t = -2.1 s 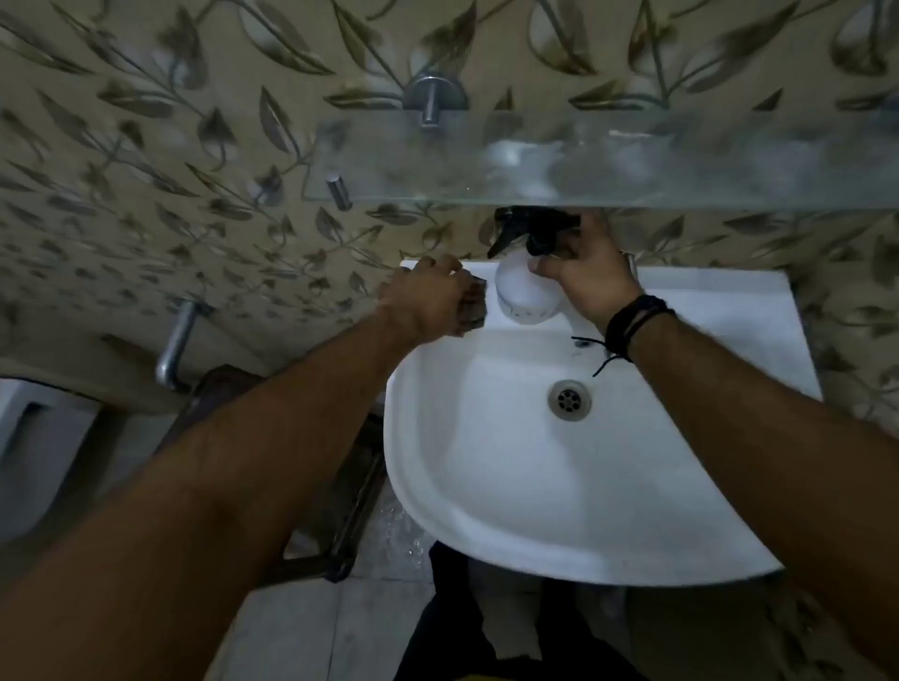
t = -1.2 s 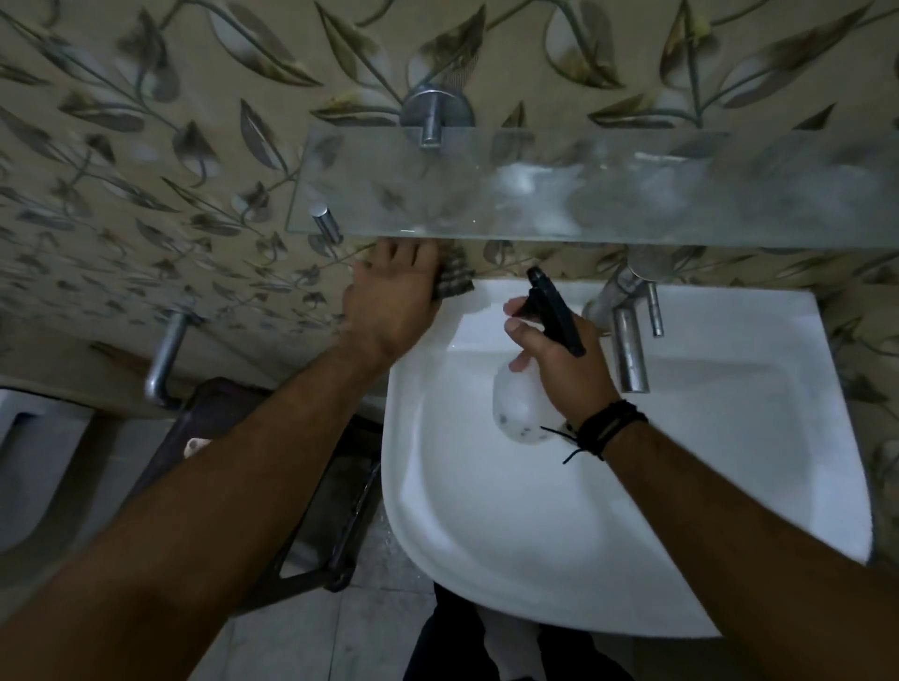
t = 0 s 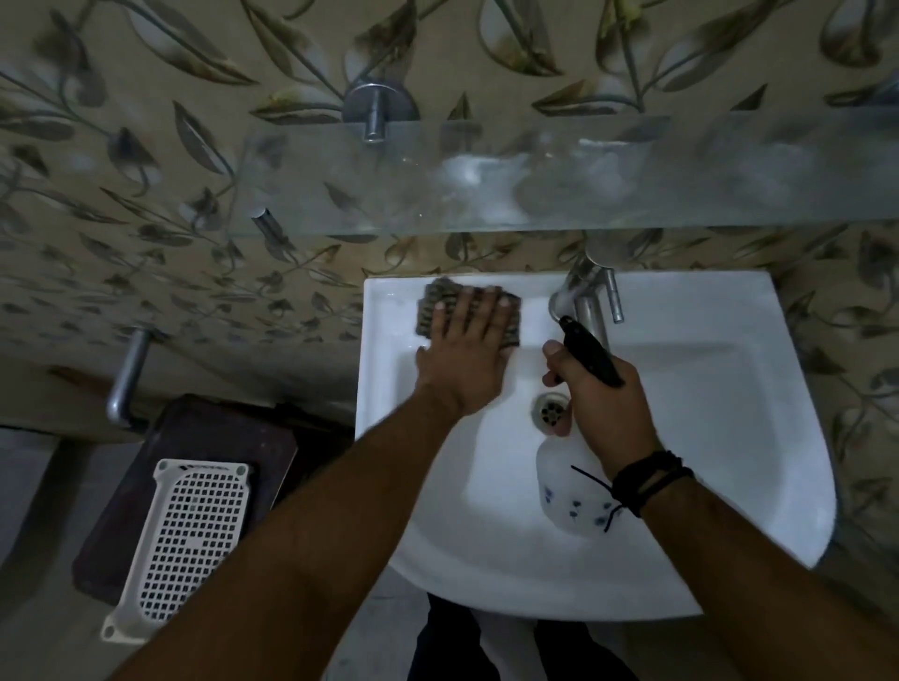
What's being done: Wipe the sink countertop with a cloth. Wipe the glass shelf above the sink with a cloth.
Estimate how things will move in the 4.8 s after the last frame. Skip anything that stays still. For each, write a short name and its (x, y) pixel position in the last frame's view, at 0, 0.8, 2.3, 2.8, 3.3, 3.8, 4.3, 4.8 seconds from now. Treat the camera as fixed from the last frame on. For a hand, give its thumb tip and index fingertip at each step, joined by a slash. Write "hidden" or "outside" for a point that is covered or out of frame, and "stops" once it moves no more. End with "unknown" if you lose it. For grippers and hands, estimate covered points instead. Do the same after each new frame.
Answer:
white spray bottle with black trigger: (577, 454) (753, 475) (859, 500) (832, 537) (789, 554) (664, 478) (604, 416) (640, 413)
dark checkered cloth: (468, 312) (535, 347) (706, 311) (665, 338) (714, 395) (489, 195) (366, 160) (488, 162)
left hand: (506, 346)/(502, 296) (574, 388)/(556, 324) (752, 361)/(745, 306) (663, 361)/(684, 321) (654, 421)/(715, 351) (395, 275)/(455, 93) (370, 191)/(340, 156) (569, 185)/(504, 114)
right hand: (552, 345)/(546, 350) (718, 351)/(721, 344) (838, 373)/(824, 382) (802, 418)/(790, 424) (749, 420)/(739, 432) (600, 296)/(586, 341) (522, 231)/(527, 284) (579, 220)/(586, 222)

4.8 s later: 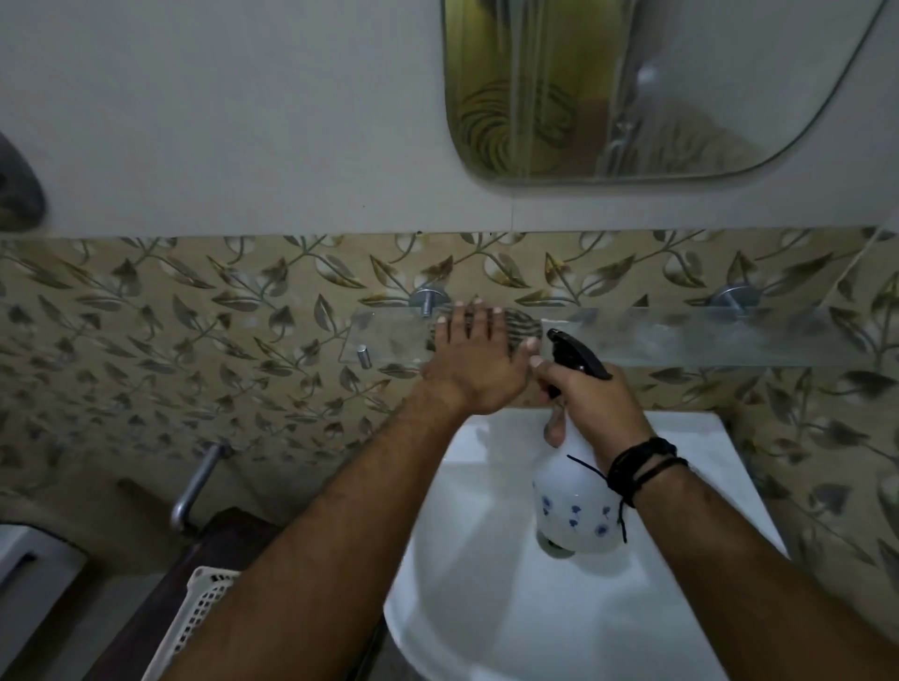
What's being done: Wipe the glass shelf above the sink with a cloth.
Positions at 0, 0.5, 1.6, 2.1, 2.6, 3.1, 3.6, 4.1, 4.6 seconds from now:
white spray bottle with black trigger: (577, 470) (596, 464) (673, 470) (769, 476) (812, 478) (889, 512) outside outside (893, 533)
dark checkered cloth: (487, 329) (430, 329) (468, 334) (613, 322) (620, 326) (747, 329) (816, 336) (815, 328) (769, 345)
left hand: (530, 340)/(497, 305) (466, 333)/(440, 301) (507, 338)/(476, 305) (659, 334)/(626, 297) (664, 335)/(633, 298) (802, 344)/(764, 302) (868, 391)/(860, 328) (876, 345)/(835, 305) (808, 370)/(794, 321)
right hand: (532, 356)/(535, 357) (552, 352)/(549, 370) (623, 358)/(616, 381) (721, 355)/(717, 386) (773, 357)/(760, 387) (852, 377)/(839, 416) outside/(889, 413) outside (847, 392)/(847, 413)

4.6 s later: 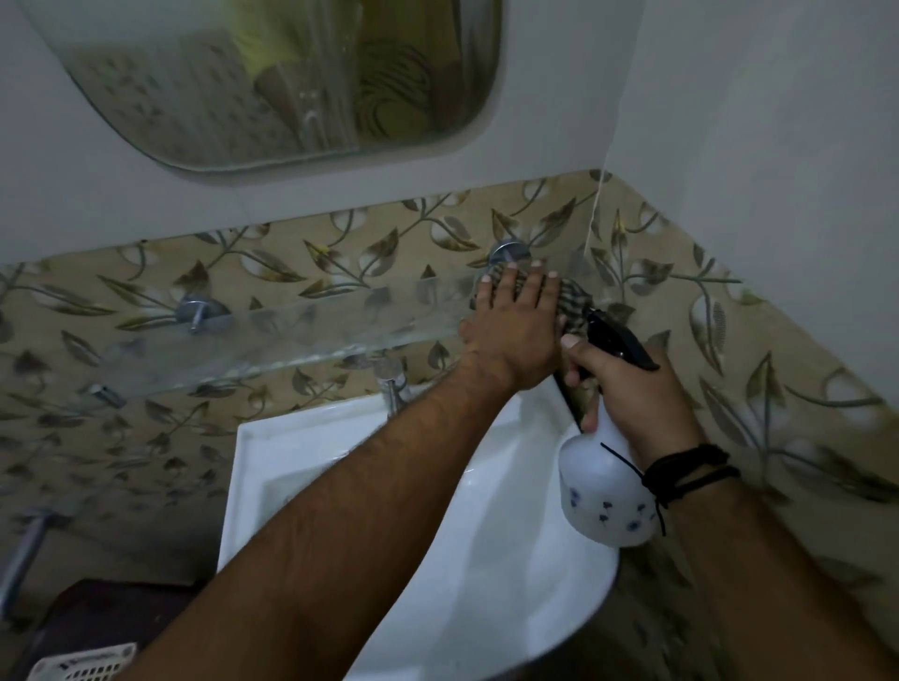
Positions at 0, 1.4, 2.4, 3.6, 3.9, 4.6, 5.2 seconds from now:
white spray bottle with black trigger: (608, 454) (331, 499) (291, 475) (484, 443) (564, 451) (531, 464) (346, 491)
dark checkered cloth: (531, 296) (189, 493) (228, 359) (421, 317) (524, 302) (456, 302) (249, 344)
left hand: (560, 314)/(550, 269) (170, 487)/(188, 468) (185, 369)/(249, 348) (384, 313)/(439, 307) (484, 300)/(541, 297) (423, 311)/(469, 304) (215, 357)/(263, 329)
right hand: (569, 333)/(570, 353) (270, 413)/(272, 411) (283, 378)/(264, 403) (474, 352)/(467, 374) (560, 356)/(544, 375) (526, 364)/(515, 383) (303, 396)/(303, 416)

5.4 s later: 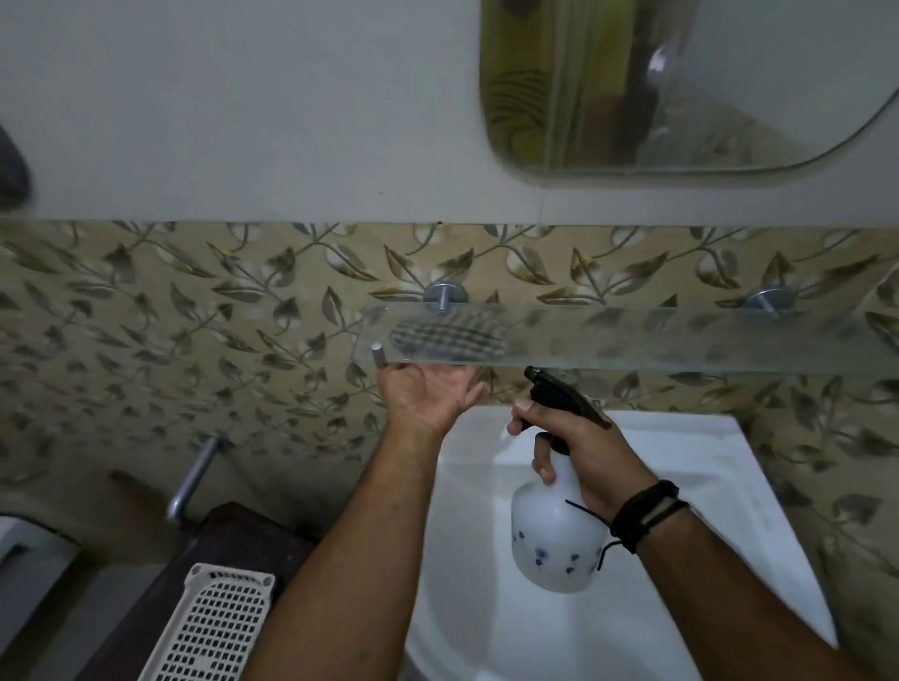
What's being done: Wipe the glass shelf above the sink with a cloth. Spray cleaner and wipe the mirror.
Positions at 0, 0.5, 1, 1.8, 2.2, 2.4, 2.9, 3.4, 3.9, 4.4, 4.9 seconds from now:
white spray bottle with black trigger: (558, 504) (513, 490) (517, 429) outside outside outside outside outside outside (801, 14) (760, 116)
dark checkered cloth: (448, 336) (373, 339) (308, 365) hidden outside outside outside outside outside outside outside
left hand: (414, 337)/(458, 319) (329, 331)/(380, 326) (252, 349)/(301, 342) unknown
right hand: (521, 398)/(513, 378) (474, 381)/(470, 359) (466, 322)/(466, 327) outside outside outside outside outside outside outside outside

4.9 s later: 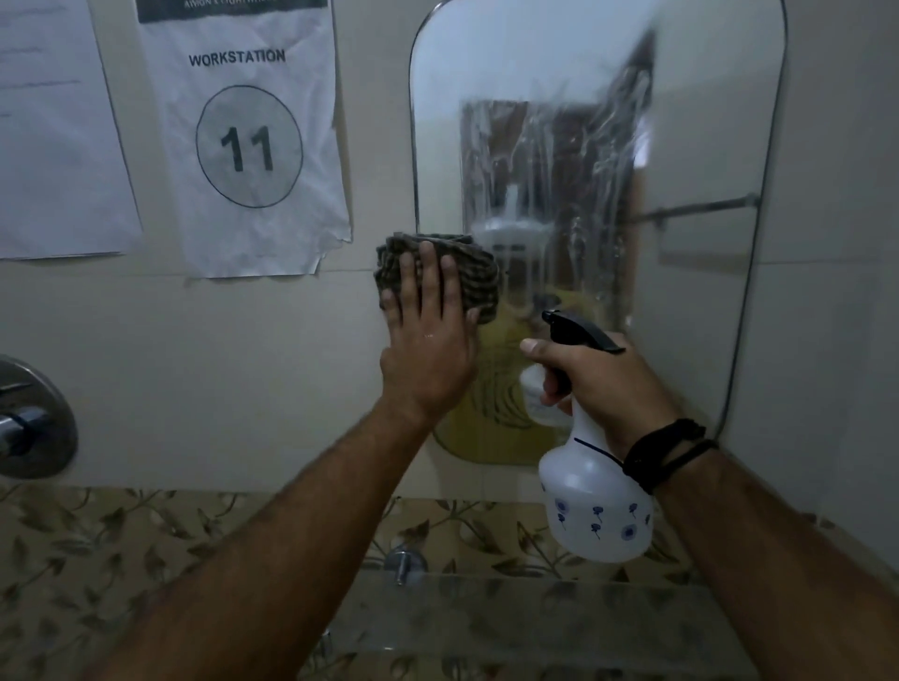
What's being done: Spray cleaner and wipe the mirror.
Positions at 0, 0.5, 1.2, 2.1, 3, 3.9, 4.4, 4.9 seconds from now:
white spray bottle with black trigger: (593, 463) (591, 517) (606, 580) (644, 601) (651, 588) (642, 430) (654, 358) (666, 322)
dark checkered cloth: (437, 277) (438, 317) (444, 411) (476, 352) (510, 443) (497, 246) (496, 164) (504, 83)
left hand: (470, 313)/(441, 263) (469, 352)/(441, 303) (472, 451)/(449, 401) (492, 395)/(480, 339) (533, 491)/(520, 435) (528, 281)/(502, 225) (532, 199)/(506, 139) (542, 117)/(517, 47)
right hand: (523, 339)/(546, 375) (524, 390)/(539, 427) (548, 444)/(554, 470) (567, 471)/(582, 499) (581, 461)/(593, 484) (572, 315)/(583, 323) (585, 242)/(595, 262) (599, 197)/(603, 225)

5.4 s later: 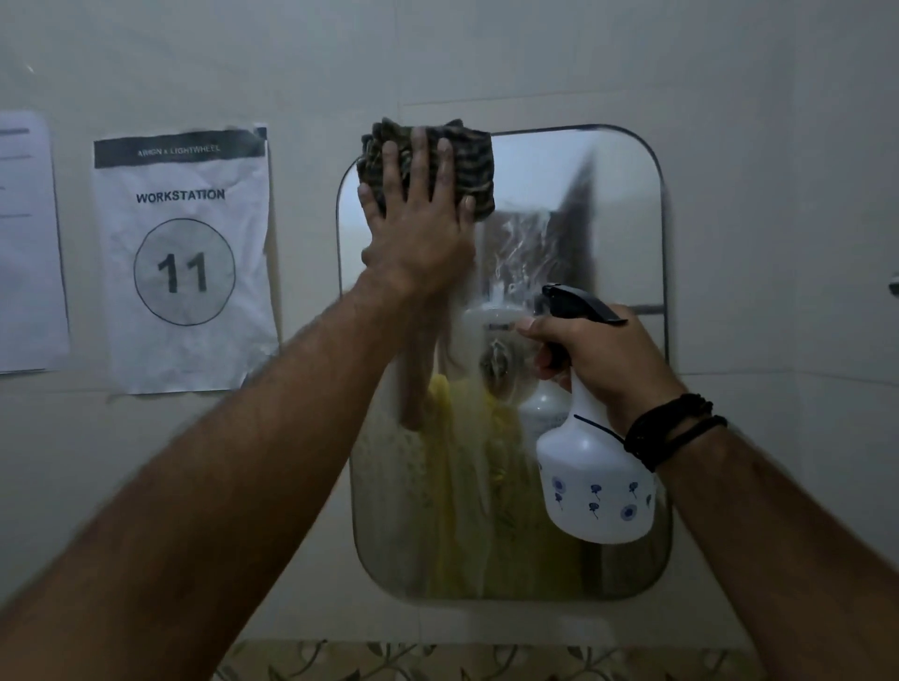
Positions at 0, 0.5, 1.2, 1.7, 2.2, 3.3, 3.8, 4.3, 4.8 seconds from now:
white spray bottle with black trigger: (594, 442) (631, 470) (661, 490) (662, 513) (664, 552) (669, 663) outside outside outside
dark checkered cloth: (426, 170) (468, 247) (497, 271) (508, 293) (501, 249) (498, 345) (519, 411) (518, 541) (540, 571)
left hand: (466, 199)/(440, 142) (507, 278)/(482, 217) (538, 305)/(514, 243) (548, 329)/(525, 268) (525, 294)/(518, 224) (531, 381)/(513, 328) (544, 452)/(537, 394) (532, 611)/(538, 530) (550, 639)/(559, 561)
right hand: (524, 318)/(535, 343) (567, 334)/(569, 360) (594, 355)/(594, 372) (594, 378)/(591, 391) (597, 419)/(585, 416) (596, 511)/(595, 526) (611, 538)/(610, 552) (620, 554)/(626, 583) (620, 583)/(630, 612)

